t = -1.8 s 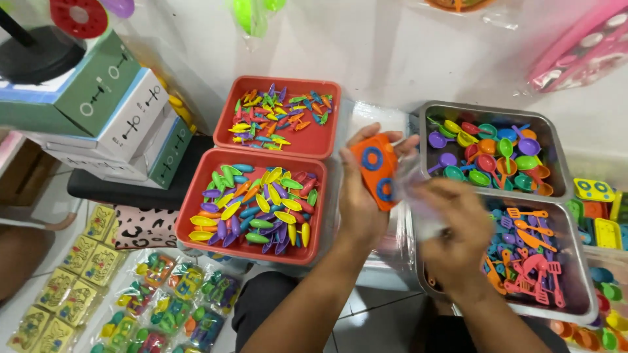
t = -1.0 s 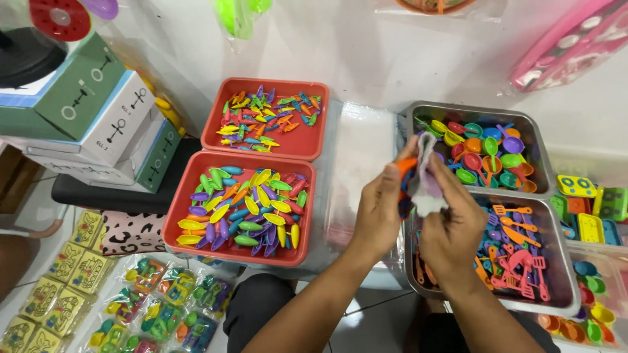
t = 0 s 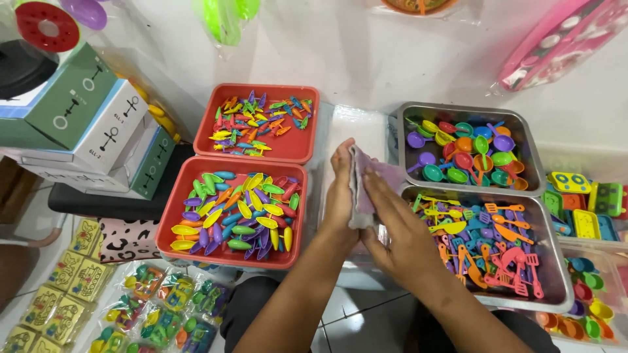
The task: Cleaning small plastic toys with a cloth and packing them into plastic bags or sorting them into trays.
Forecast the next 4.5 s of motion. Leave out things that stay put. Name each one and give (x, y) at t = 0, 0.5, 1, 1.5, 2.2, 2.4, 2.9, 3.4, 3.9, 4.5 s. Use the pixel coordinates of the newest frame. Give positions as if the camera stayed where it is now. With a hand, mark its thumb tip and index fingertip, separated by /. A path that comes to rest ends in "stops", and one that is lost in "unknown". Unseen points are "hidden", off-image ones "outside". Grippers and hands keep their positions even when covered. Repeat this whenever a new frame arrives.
orange toy stove with blue burners: (391, 194) (400, 198) (387, 168) (390, 164) (398, 159) (400, 161) (393, 163) (399, 173) (400, 178) (400, 181)
purple and grey cloth: (371, 184) (430, 173) (404, 181) (402, 187) (399, 193) (404, 190) (408, 182) (415, 184) stops
left hand: (340, 147)/(353, 139) (396, 177)/(410, 189) (367, 163)/(387, 147) (377, 168)/(390, 146) (382, 175)/(395, 153) (382, 176)/(394, 156) (382, 179)/(391, 155) (390, 179)/(404, 156) (399, 181)/(408, 153) (387, 179)/(398, 157)
right hand: (370, 220)/(366, 179) (462, 198)/(449, 167) (426, 192)/(402, 168) (422, 202)/(399, 177) (409, 191)/(393, 183) (414, 191)/(396, 179) (415, 193)/(401, 168) (425, 184)/(416, 178) (426, 175)/(430, 189) (432, 192)/(423, 164)

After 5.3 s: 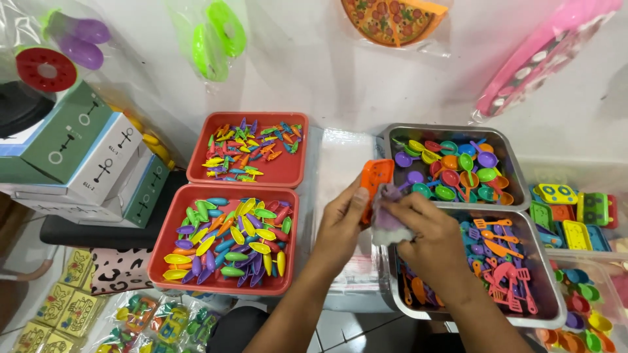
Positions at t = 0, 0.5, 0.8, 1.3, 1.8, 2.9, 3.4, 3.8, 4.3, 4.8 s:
orange toy stove with blue burners: (375, 186) (390, 180) (393, 180) (390, 178) (402, 178) (371, 173) (369, 182) (380, 182) (372, 184) (378, 194)
purple and grey cloth: (389, 216) (395, 216) (392, 219) (390, 222) (399, 221) (370, 216) (382, 208) (386, 212) (384, 211) (420, 205)
left hand: (365, 194)/(373, 172) (372, 197)/(387, 181) (371, 198)/(392, 190) (372, 196)/(392, 188) (387, 197)/(398, 170) (351, 183)/(371, 176) (350, 187)/(368, 188) (357, 192)/(375, 198) (356, 191)/(374, 206) (360, 197)/(373, 185)
right hand: (407, 225)/(386, 205) (396, 232)/(385, 201) (394, 229)/(383, 203) (398, 243)/(386, 206) (407, 240)/(391, 202) (391, 238)/(373, 199) (395, 225)/(377, 196) (388, 220)/(375, 199) (387, 216)/(376, 197) (426, 186)/(417, 175)

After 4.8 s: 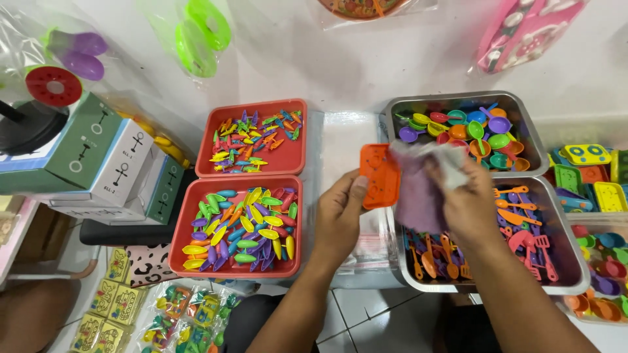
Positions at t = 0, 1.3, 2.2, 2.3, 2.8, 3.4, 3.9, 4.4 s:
orange toy stove with blue burners: (379, 176) (361, 182) (376, 201) (372, 200) (372, 185) (352, 168) (337, 174) (349, 169)
purple and grey cloth: (424, 184) (430, 158) (386, 182) (387, 181) (399, 179) (372, 201) (372, 203) (373, 195)
left hand: (361, 181)/(373, 167) (332, 160)/(365, 140) (365, 169)/(392, 200) (355, 164)/(388, 192) (363, 164)/(389, 179) (326, 168)/(348, 138) (300, 173)/(327, 132) (310, 168)/(355, 136)
right hand: (429, 164)/(418, 153) (435, 160)/(432, 145) (381, 178)/(381, 166) (377, 183)/(378, 168) (387, 179)/(384, 167) (371, 210)/(356, 199) (384, 217)/(366, 193) (371, 201)/(360, 188)

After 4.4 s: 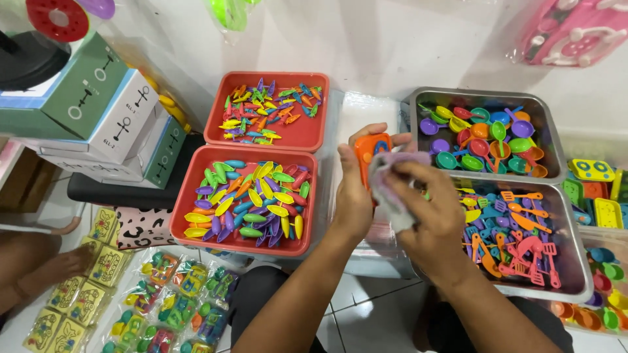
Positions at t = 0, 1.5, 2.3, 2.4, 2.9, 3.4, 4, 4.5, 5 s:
orange toy stove with blue burners: (372, 157) (340, 157) (362, 163) (345, 156) (386, 144) (381, 164) (364, 183) stops
purple and grey cloth: (394, 186) (356, 198) (383, 182) (366, 190) (382, 187) (453, 146) (449, 158) (454, 171) (442, 159)
left hand: (334, 152)/(381, 125) (287, 147)/(330, 126) (334, 141)/(355, 122) (311, 141)/(333, 122) (348, 148)/(390, 123) (396, 174)/(390, 155) (428, 240)/(435, 239) unknown
right hand: (390, 193)/(383, 178) (362, 229)/(340, 197) (382, 198)/(377, 172) (374, 209)/(361, 178) (388, 207)/(377, 166) (461, 147)/(461, 161) (463, 144)/(458, 141) (475, 156)/(463, 150) (456, 146)/(456, 132)

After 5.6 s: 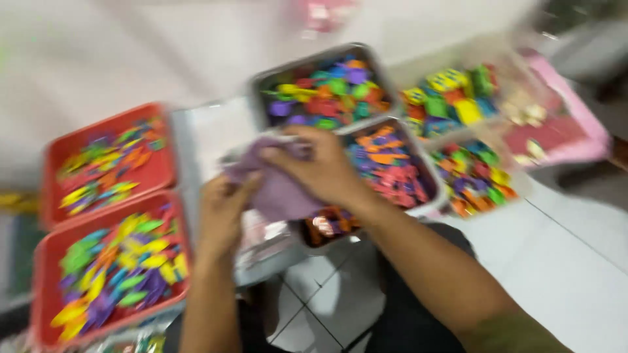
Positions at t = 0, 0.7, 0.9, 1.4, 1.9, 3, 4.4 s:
purple and grey cloth: (278, 180) (225, 170) (221, 170) (227, 169) (237, 163) (229, 173) (244, 167)
small yellow toy pot: hidden hidden hidden hidden hidden (223, 143) (282, 143)
left hand: (257, 181)/(260, 173) (205, 168)/(210, 143) (201, 169)/(208, 148) (204, 165)/(204, 145) (217, 159)/(219, 134) (216, 160)/(241, 177) (254, 183)/(259, 179)
right hand: (275, 155)/(280, 139) (517, 186)/(526, 169) (482, 198)/(483, 181) (491, 182)/(492, 178) (480, 191)/(485, 189) (233, 157)/(221, 120) (288, 152)/(281, 131)

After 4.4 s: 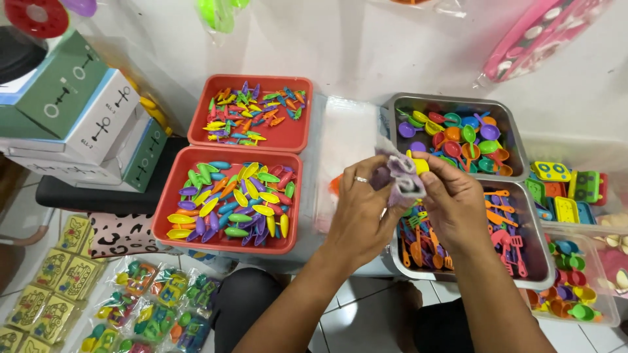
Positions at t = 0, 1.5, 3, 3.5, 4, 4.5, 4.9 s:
purple and grey cloth: (399, 176) (366, 169) (397, 162) (389, 180) (383, 172) (386, 184) (375, 178)
small yellow toy pot: (418, 166) (401, 178) (420, 163) (410, 161) (407, 164) (389, 188) (382, 188)
left hand: (410, 195)/(403, 192) (360, 167)/(375, 196) (399, 190)/(393, 218) (373, 178)/(410, 178) (382, 199)/(392, 207) (376, 179)/(390, 183) (368, 175)/(381, 190)
right hand: (423, 177)/(418, 155) (392, 188)/(403, 167) (403, 176)/(430, 145) (400, 179)/(423, 150) (399, 179)/(431, 143) (385, 199)/(407, 156) (380, 202)/(389, 168)

